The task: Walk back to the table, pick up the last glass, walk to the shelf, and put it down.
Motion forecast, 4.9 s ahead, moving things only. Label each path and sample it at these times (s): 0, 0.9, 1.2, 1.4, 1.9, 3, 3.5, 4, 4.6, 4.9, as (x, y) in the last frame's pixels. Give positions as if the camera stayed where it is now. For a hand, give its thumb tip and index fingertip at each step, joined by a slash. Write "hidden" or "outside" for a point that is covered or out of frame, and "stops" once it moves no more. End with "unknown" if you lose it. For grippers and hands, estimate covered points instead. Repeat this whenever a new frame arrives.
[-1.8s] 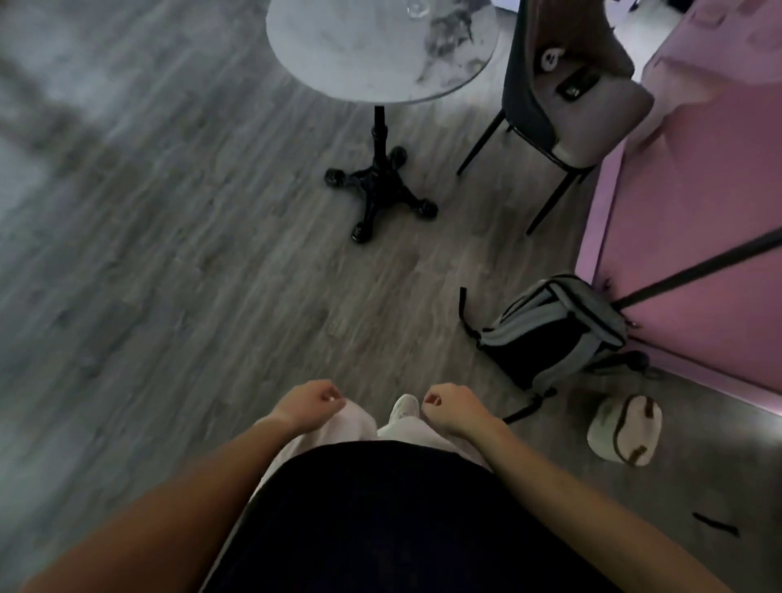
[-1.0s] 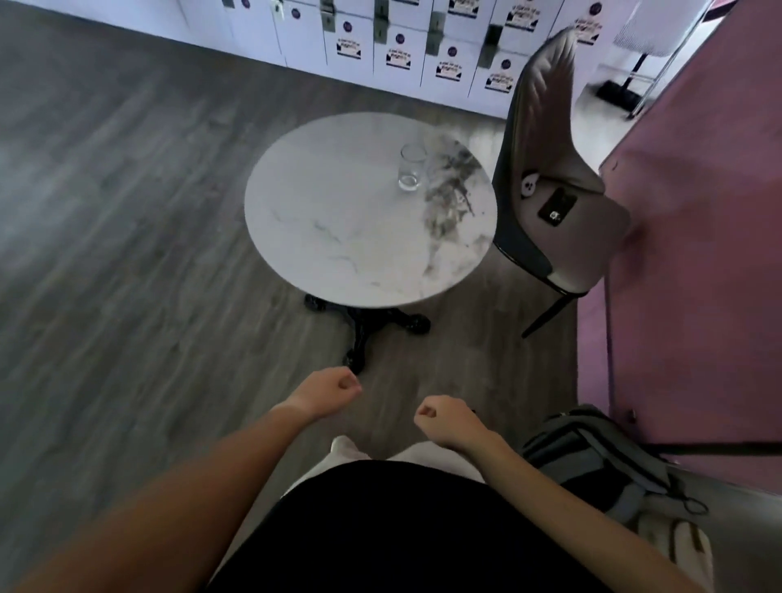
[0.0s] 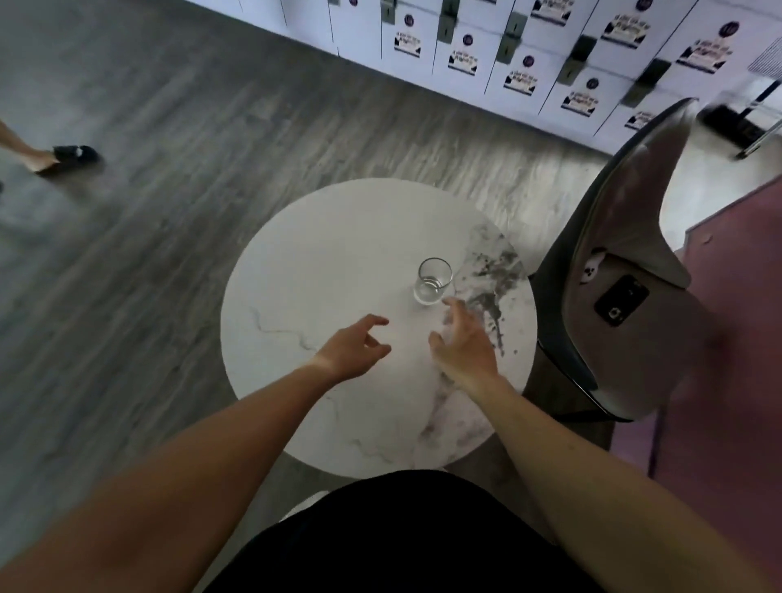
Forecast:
clear drinking glass: (433, 281) (353, 262) (125, 330) outside hidden hidden hidden hidden hidden hidden
left hand: (390, 346)/(388, 323) (363, 292)/(335, 267) (169, 354)/(94, 331) outside unknown
right hand: (434, 332)/(442, 300) (355, 274)/(358, 267) (117, 352)/(121, 329) outside unknown

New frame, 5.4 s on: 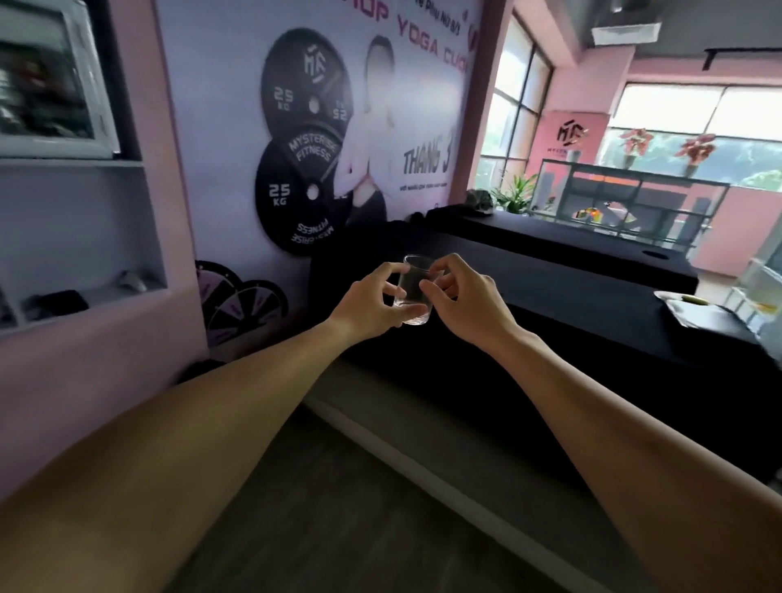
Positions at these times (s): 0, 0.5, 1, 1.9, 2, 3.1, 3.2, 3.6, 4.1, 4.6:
clear drinking glass: (415, 290) (269, 246) (170, 196) outside outside outside outside outside outside outside
left hand: (429, 307)/(411, 267) (282, 259)/(266, 234) (185, 205)/(162, 190) outside outside outside outside outside outside outside
right hand: (422, 284)/(427, 275) (274, 240)/(277, 234) (174, 194)/(177, 190) outside outside outside outside outside outside outside

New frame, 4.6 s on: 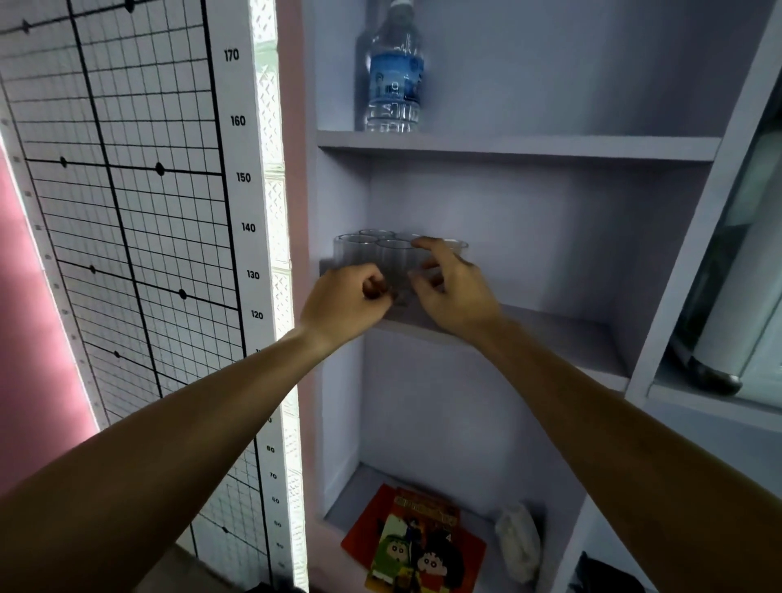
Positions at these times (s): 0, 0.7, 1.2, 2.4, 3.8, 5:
clear drinking glass: (397, 268) (426, 275) (494, 280) (484, 271) stops
clear drinking glass: (353, 253) (353, 253) (353, 253) (358, 261) (532, 285) (517, 278)
left hand: (393, 293)/(383, 295) (423, 307)/(399, 295) (491, 313)/(476, 302) (362, 293)/(352, 288) (520, 315)/(522, 294) (451, 293)/(439, 239)
right hand: (412, 275)/(414, 242) (431, 273)/(440, 264) (502, 275)/(510, 260) (368, 261)/(365, 234) (547, 289)/(557, 263) (467, 289)/(495, 240)

